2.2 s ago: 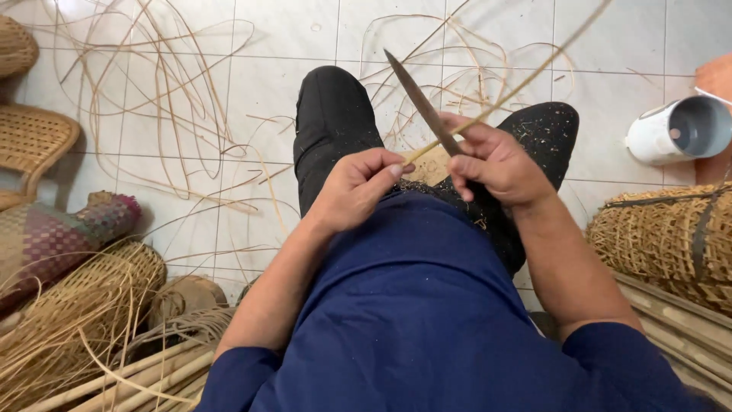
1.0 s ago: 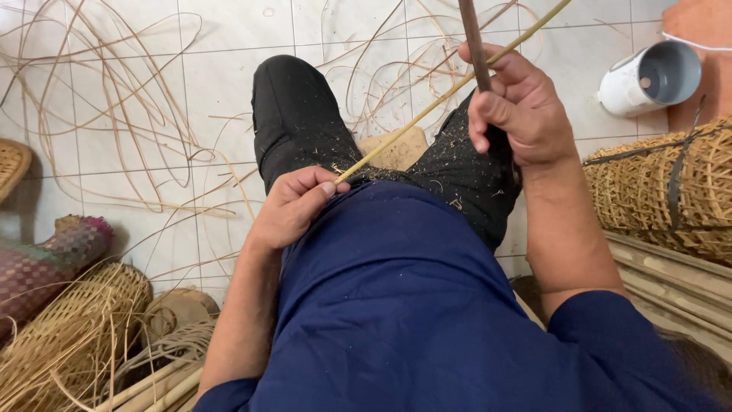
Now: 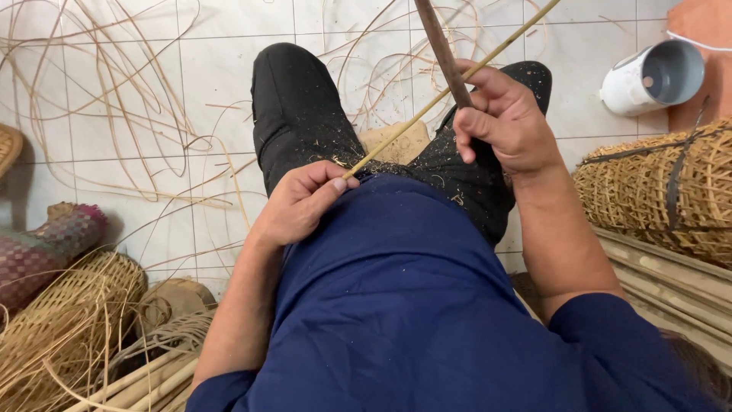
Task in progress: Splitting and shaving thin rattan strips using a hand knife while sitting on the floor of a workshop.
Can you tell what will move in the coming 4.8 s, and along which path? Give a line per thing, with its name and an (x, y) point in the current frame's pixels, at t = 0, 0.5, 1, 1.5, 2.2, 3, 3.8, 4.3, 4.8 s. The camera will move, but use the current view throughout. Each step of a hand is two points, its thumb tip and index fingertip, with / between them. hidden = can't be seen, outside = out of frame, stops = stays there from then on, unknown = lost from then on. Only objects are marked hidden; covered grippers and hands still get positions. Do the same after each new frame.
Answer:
pointed knife with black handle: (456, 87) (397, 113) (378, 132) (372, 136) (375, 137) (467, 66) (430, 108) (402, 121) (455, 101)
long thin rattan strip: (451, 88) (430, 95) (423, 101) (427, 103) (426, 106) (437, 84) (435, 90) stops
left hand: (342, 183)/(354, 186) (398, 161)/(409, 129) (387, 171)/(408, 138) (387, 171)/(403, 132) (377, 156)/(391, 155) (366, 163)/(377, 170) (372, 161)/(382, 159) (371, 164)/(383, 170) (364, 163)/(375, 160)
right hand: (458, 114)/(447, 68) (409, 149)/(396, 103) (393, 167)/(383, 101) (391, 171)/(376, 100) (402, 176)/(376, 123) (460, 83)/(449, 36) (426, 119)/(404, 75) (420, 149)/(402, 118) (447, 109)/(426, 61)

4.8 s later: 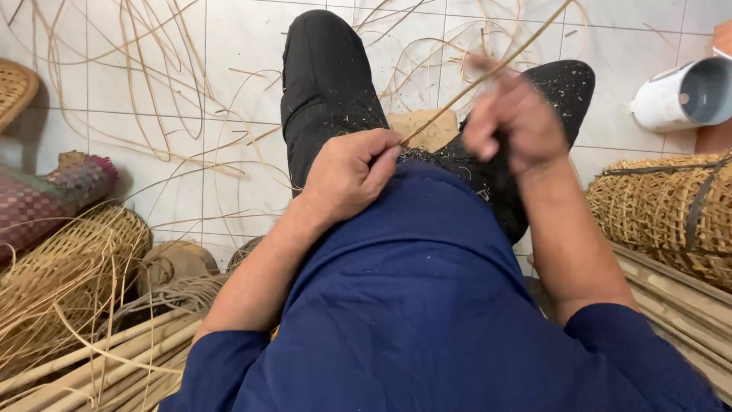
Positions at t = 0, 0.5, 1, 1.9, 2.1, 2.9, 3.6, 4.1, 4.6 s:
pointed knife with black handle: (494, 97) (414, 124) (488, 111) (407, 129) (398, 130) (395, 120) (386, 125) (387, 128) (395, 115)
long thin rattan strip: (474, 85) (467, 89) (489, 91) (460, 93) (446, 95) (446, 100) (442, 90) (445, 86) (457, 88)
left hand: (395, 149)/(406, 148) (407, 144)/(417, 154) (406, 155)/(418, 163) (413, 146)/(422, 145) (424, 147)/(436, 151) (407, 141)/(400, 157) (413, 146)/(410, 160) (415, 147)/(416, 161) (403, 140)/(397, 144)
right hand: (485, 104)/(470, 53) (439, 147)/(417, 108) (486, 134)/(458, 80) (425, 158)/(410, 106) (419, 160)/(404, 102) (414, 154)/(415, 94) (412, 162)/(411, 88) (411, 164)/(407, 92) (412, 149)/(408, 97)

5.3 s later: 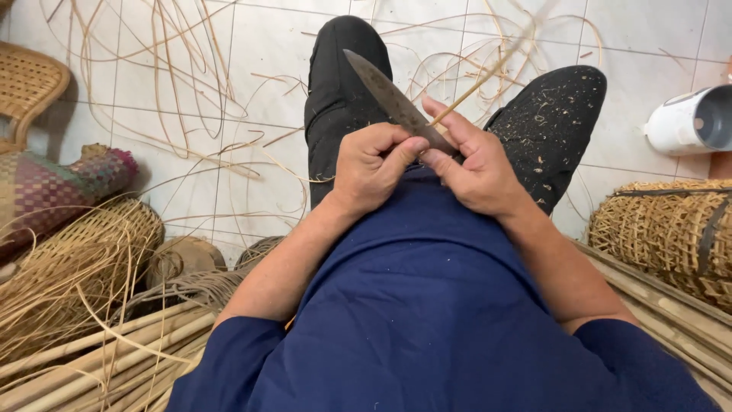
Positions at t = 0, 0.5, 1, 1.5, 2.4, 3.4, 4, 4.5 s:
pointed knife with black handle: (412, 119) (433, 121) (501, 96) (499, 103) (450, 96) (487, 119) (428, 136) (527, 100)
long thin rattan strip: (467, 94) (470, 103) (483, 107) (510, 97) (480, 101) (503, 82) (504, 98) (500, 80)
left hand: (420, 139)/(418, 152) (414, 144)/(415, 149) (426, 157)/(433, 120) (446, 141)/(448, 137) (420, 88)/(421, 93) (423, 146)/(436, 145) (424, 152)/(432, 160) (413, 148)/(419, 160)
right hand: (426, 153)/(422, 100) (436, 152)/(429, 111) (465, 117)/(477, 103) (467, 123)/(476, 109) (431, 150)/(437, 133) (479, 149)/(467, 78) (446, 175)/(425, 117) (519, 104)/(514, 36)

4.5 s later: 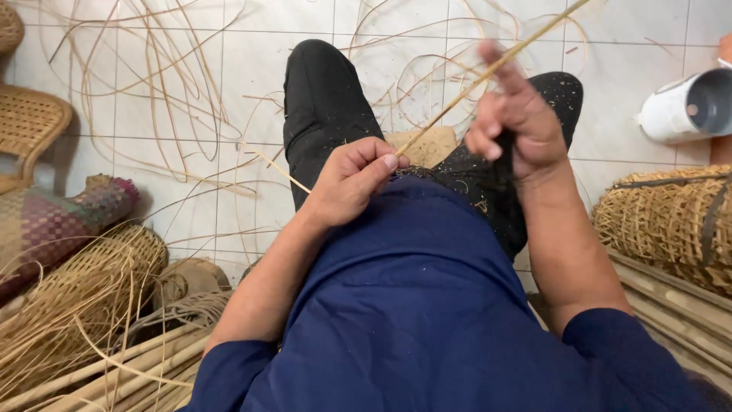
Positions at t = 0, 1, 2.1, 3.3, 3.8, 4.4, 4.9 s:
pointed knife with black handle: (501, 103) (462, 132) (486, 108) (464, 124) (435, 147) (530, 73) (587, 66)
long thin rattan strip: (471, 87) (459, 108) (467, 90) (458, 90) (456, 98) (486, 97) (490, 92)
right hand: (493, 108)/(482, 43) (452, 160)/(428, 90) (470, 124)/(451, 68) (441, 148)/(424, 89) (431, 174)/(405, 117) (527, 116)/(513, 41) (596, 73)/(598, 11)

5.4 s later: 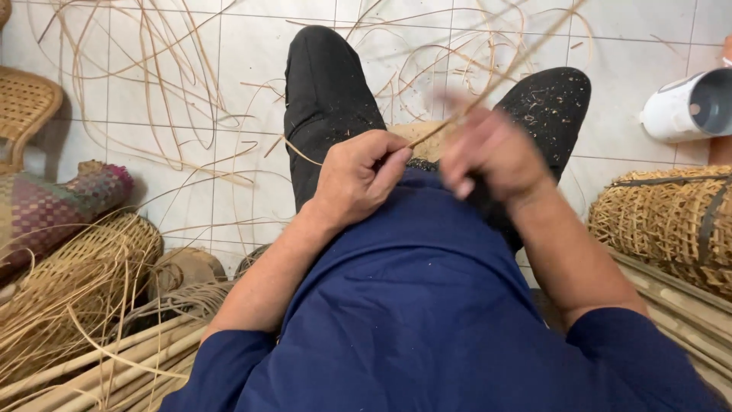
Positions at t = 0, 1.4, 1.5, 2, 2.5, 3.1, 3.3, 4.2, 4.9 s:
pointed knife with black handle: (467, 143) (455, 113) (442, 134) (483, 80) (471, 122) (469, 124) (404, 140) (406, 128) (496, 80)
long thin rattan strip: (475, 102) (455, 94) (455, 98) (463, 80) (462, 91) (467, 96) (473, 108) (463, 95) (465, 86)
right hand: (449, 162)/(430, 91) (455, 133)/(436, 78) (438, 158)/(418, 101) (483, 107)/(467, 45) (462, 135)/(436, 82) (463, 135)/(435, 79) (433, 180)/(406, 133) (432, 162)/(410, 116) (490, 97)/(485, 31)

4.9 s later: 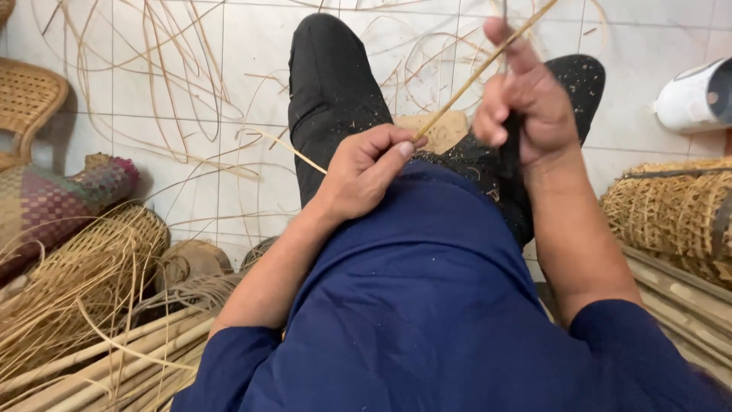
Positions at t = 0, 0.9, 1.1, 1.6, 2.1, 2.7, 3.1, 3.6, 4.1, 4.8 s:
pointed knife with black handle: (506, 71) (411, 120) (400, 124) (394, 121) (388, 120) (389, 125) (384, 119) (385, 130) (389, 121) (386, 118)
long thin rattan strip: (474, 78) (446, 87) (442, 88) (440, 88) (435, 87) (442, 90) (432, 85) (440, 89) stops
left hand: (407, 148)/(422, 148) (407, 144)/(424, 147) (422, 149)/(421, 160) (414, 133)/(411, 155) (411, 133)/(405, 156) (414, 138)/(415, 155) (404, 134)/(404, 147) (406, 144)/(418, 148) (410, 137)/(411, 146) (408, 134)/(415, 141)
right hand: (500, 89)/(495, 20) (427, 154)/(411, 91) (422, 162)/(402, 100) (414, 160)/(405, 97) (406, 153)/(400, 102) (413, 159)/(403, 92) (405, 155)/(403, 100) (404, 163)/(398, 95) stops

